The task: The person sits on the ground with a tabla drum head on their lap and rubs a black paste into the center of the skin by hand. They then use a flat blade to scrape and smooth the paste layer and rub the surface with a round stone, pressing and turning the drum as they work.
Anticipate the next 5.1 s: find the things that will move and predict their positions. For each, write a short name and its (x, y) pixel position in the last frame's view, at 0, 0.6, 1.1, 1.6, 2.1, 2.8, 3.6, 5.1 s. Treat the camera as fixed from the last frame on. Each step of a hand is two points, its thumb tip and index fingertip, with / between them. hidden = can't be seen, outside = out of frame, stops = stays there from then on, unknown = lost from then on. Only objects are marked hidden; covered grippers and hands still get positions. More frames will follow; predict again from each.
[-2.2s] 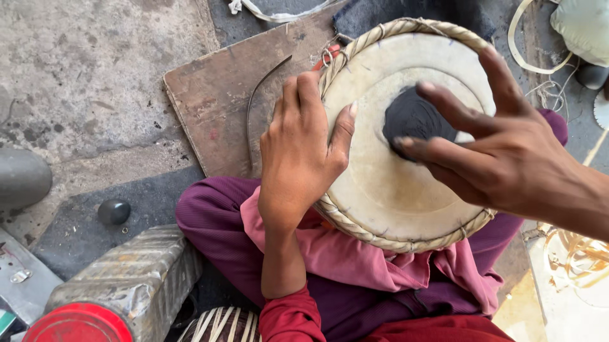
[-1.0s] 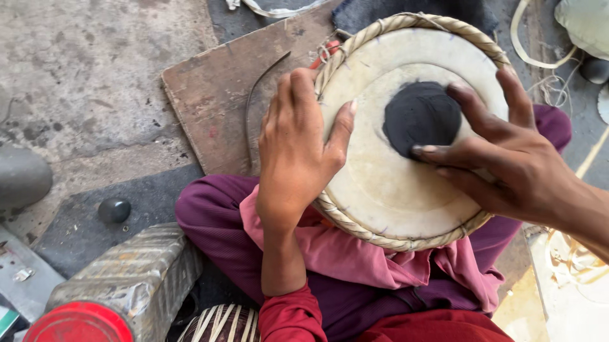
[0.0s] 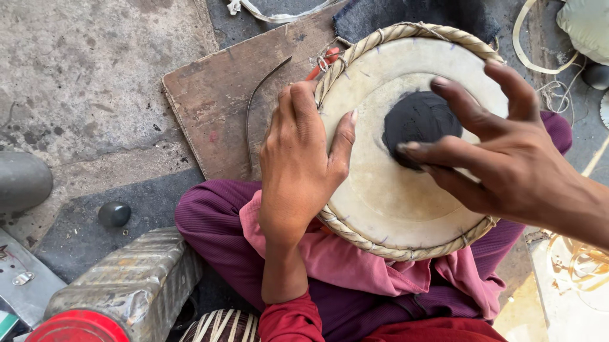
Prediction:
tabla drum with cream skin and black paste center: (415, 142) (412, 139) (410, 137) (411, 118) (424, 125) stops
left hand: (352, 116)/(315, 89) (345, 114)/(310, 93) (341, 107)/(306, 85) (274, 130)/(252, 139) (338, 114)/(340, 52) (342, 113)/(343, 46) (346, 106)/(346, 48) (341, 107)/(342, 46)
right hand: (439, 170)/(416, 159) (425, 172)/(407, 156) (440, 137)/(443, 112) (505, 88)/(507, 50) (451, 182)/(432, 164) (441, 170)/(418, 146) (450, 140)/(435, 120) (445, 148)/(426, 129)

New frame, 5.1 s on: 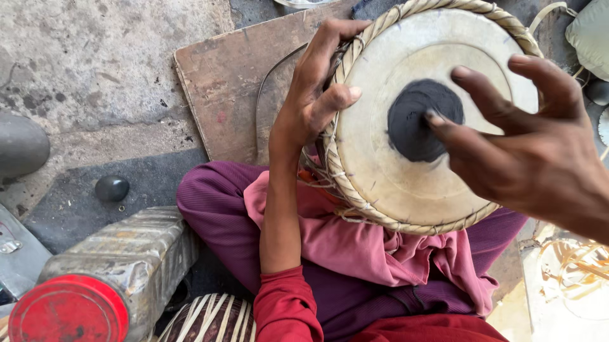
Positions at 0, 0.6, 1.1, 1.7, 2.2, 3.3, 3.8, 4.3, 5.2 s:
right hand: (452, 146)/(435, 126) (444, 142)/(429, 120) (447, 154)/(423, 134) (446, 172)/(430, 159) (460, 155)/(438, 135) (438, 179)/(419, 161) (451, 140)/(440, 117) (438, 157)/(419, 141) (445, 143)/(429, 124)

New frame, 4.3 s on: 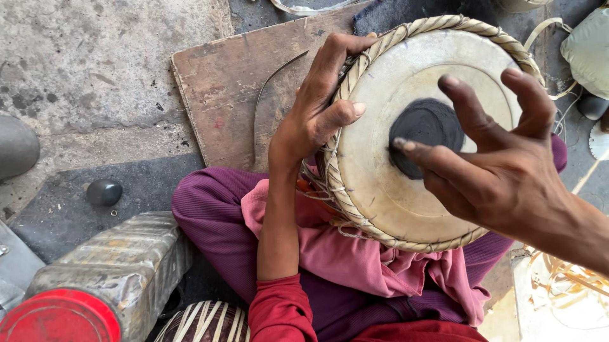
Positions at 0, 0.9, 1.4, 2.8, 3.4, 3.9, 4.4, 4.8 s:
tabla drum with cream skin and black paste center: (436, 133) (435, 132) (438, 134) (435, 132) (438, 132) (423, 125) (414, 122) (417, 121)
left hand: (359, 111)/(364, 49) (360, 104)/(365, 49) (363, 106)/(367, 52) (364, 102)/(365, 48) (361, 109)/(362, 52) (339, 88)/(320, 58) (333, 78)/(304, 17) (335, 82)/(320, 20)
right hand: (435, 168)/(417, 152) (442, 154)/(427, 135) (437, 181)/(427, 171) (438, 173)/(437, 160) (434, 160)/(426, 139) (469, 159)/(544, 124) (437, 174)/(425, 120) (462, 144)/(494, 92)

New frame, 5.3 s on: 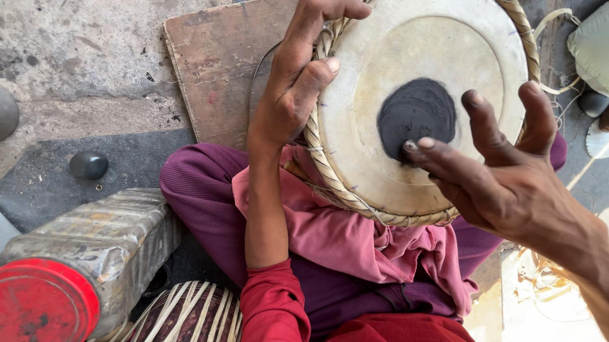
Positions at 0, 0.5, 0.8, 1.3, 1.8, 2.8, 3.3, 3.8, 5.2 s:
tabla drum with cream skin and black paste center: hidden hidden hidden hidden (471, 121) (538, 197) (552, 223) (442, 144) (432, 133)
left hand: (332, 69)/(350, 22) (332, 74)/(361, 41) (331, 74)/(357, 37) (335, 78)/(361, 42) (323, 65)/(340, 15) (333, 89)/(344, 36) (341, 90)/(347, 40) (283, 106)/(269, 44) (302, 62)/(275, 3)
right hand: (439, 169)/(421, 142) (447, 126)/(440, 111) (440, 162)/(433, 144) (434, 170)/(417, 158) (452, 201)/(458, 162) (490, 237)/(513, 168) (461, 225)/(470, 143) (427, 252)/(432, 166) (453, 100)/(504, 65)

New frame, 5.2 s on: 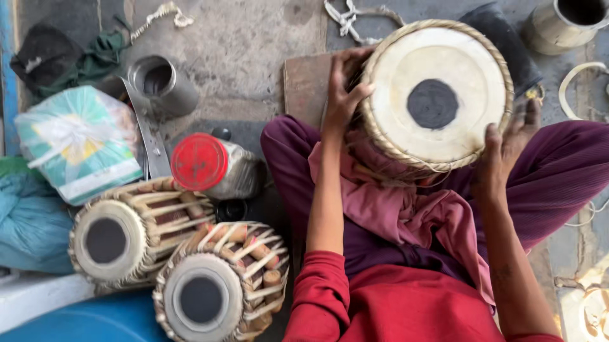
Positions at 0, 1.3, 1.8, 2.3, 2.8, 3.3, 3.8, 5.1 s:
tabla drum with cream skin and black paste center: (436, 95) (417, 91) stops
curved flat metal blade: hidden hidden (329, 182) (432, 173) (471, 180) (480, 181) (485, 178) (419, 158)
left hand: (369, 90)/(357, 56) (336, 114)/(334, 86) (289, 199)/(301, 173) (406, 182)/(395, 177) (439, 182)/(425, 186) (446, 181)/(437, 180) (456, 173)/(444, 177) (393, 155)/(400, 146)
right hand: (495, 132)/(545, 107) (420, 78)/(433, 64) (525, 109)/(508, 73) (477, 178)/(441, 133) (487, 190)/(563, 157) (509, 187)/(524, 125) (546, 200)/(554, 139) (469, 139)/(469, 130)

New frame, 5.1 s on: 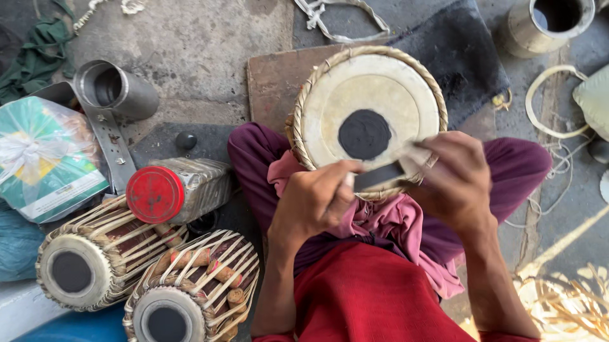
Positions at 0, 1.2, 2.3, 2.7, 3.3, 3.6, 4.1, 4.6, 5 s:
curved flat metal blade: (379, 176) (366, 146) (372, 113) (366, 135) (364, 153) (369, 112) (366, 155) (359, 116) (380, 157)
left hand: (350, 180)/(358, 169) (311, 171)/(316, 158) (310, 124)/(330, 110) (308, 141)/(329, 130) (306, 154)/(325, 142) (305, 126)/(324, 110) (306, 172)/(323, 154) (303, 167)/(318, 135) (322, 202)/(327, 189)
right hand: (430, 154)/(429, 147) (407, 157)/(398, 147) (429, 160)/(413, 136) (422, 167)/(408, 148) (414, 182)/(400, 162) (424, 154)/(410, 133) (422, 176)/(399, 154) (424, 139)/(399, 124) (438, 152)/(426, 142)

